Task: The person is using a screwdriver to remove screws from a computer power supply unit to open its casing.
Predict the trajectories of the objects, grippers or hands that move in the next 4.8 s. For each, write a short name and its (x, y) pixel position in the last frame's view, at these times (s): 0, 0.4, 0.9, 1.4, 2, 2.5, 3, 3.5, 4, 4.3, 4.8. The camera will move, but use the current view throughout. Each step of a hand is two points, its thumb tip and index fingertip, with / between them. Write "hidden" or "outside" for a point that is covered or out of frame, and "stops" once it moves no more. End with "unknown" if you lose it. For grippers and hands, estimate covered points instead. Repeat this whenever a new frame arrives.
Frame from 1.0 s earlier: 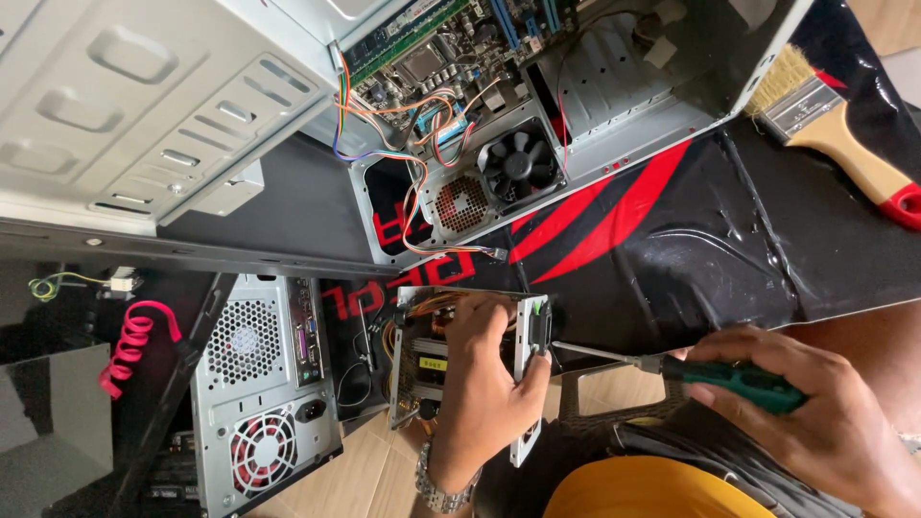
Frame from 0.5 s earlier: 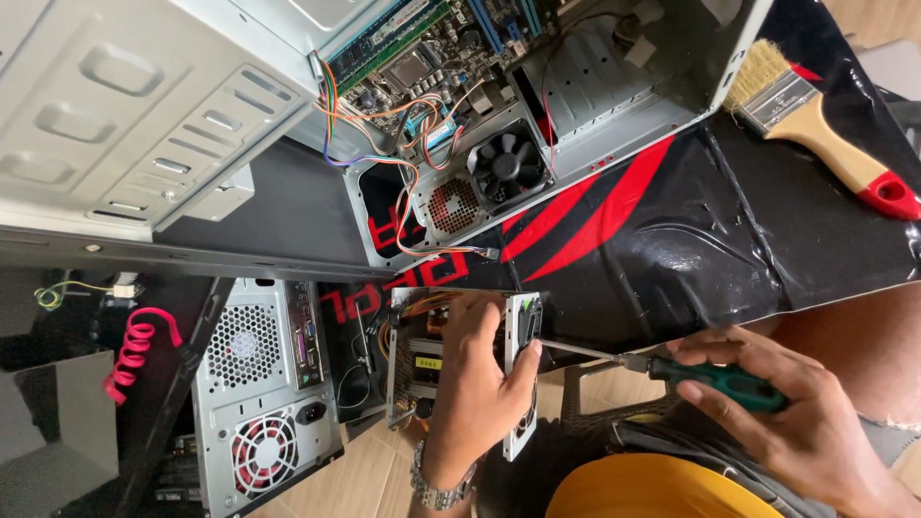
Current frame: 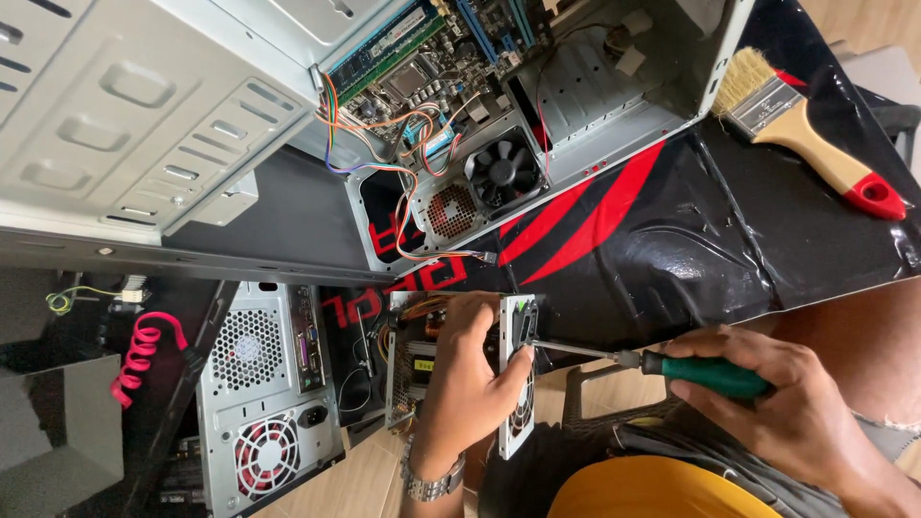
left hand: (526, 347)/(518, 326) (526, 351)/(523, 316) (520, 349)/(516, 319) (521, 348)/(512, 326) (521, 348)/(515, 326) (523, 348)/(517, 326) (520, 347)/(514, 322) (520, 347)/(512, 328) (549, 304)/(502, 283) (527, 306)/(516, 299) (526, 306)/(517, 302)
right hand: (673, 391)/(663, 351) (666, 400)/(667, 359) (685, 367)/(664, 353) (681, 371)/(670, 339) (690, 366)/(669, 358) (682, 383)/(667, 347) (671, 410)/(669, 345) (690, 369)/(664, 342) (677, 372)/(661, 351) (664, 381)/(659, 346) (677, 353)/(657, 343)

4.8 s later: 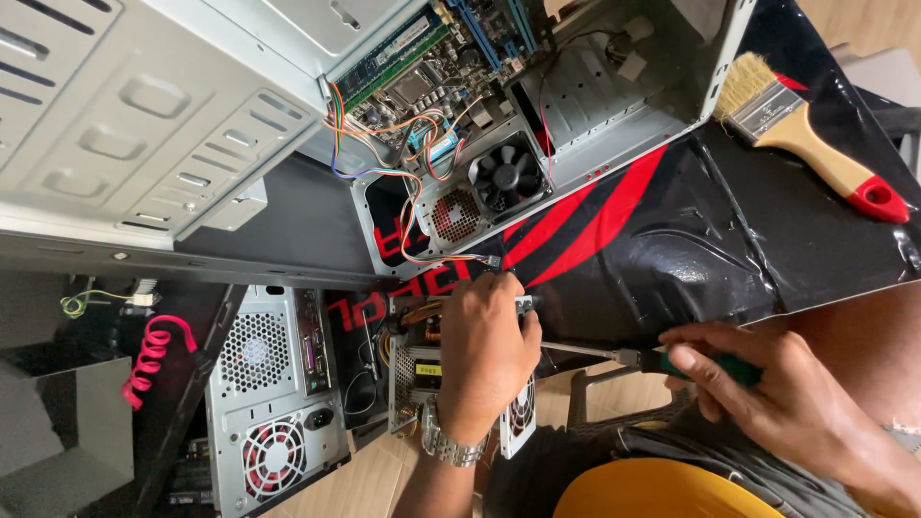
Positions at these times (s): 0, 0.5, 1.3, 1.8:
green-handled screwdriver: (656, 361) (656, 362) (727, 362) (898, 292)
left hand: (528, 310)/(520, 306) (532, 311)/(522, 308) (575, 346)/(580, 329) (660, 218)/(664, 251)
right hand: (679, 357)/(659, 347) (665, 382)/(656, 350) (746, 385)/(746, 352) (898, 317)/outside

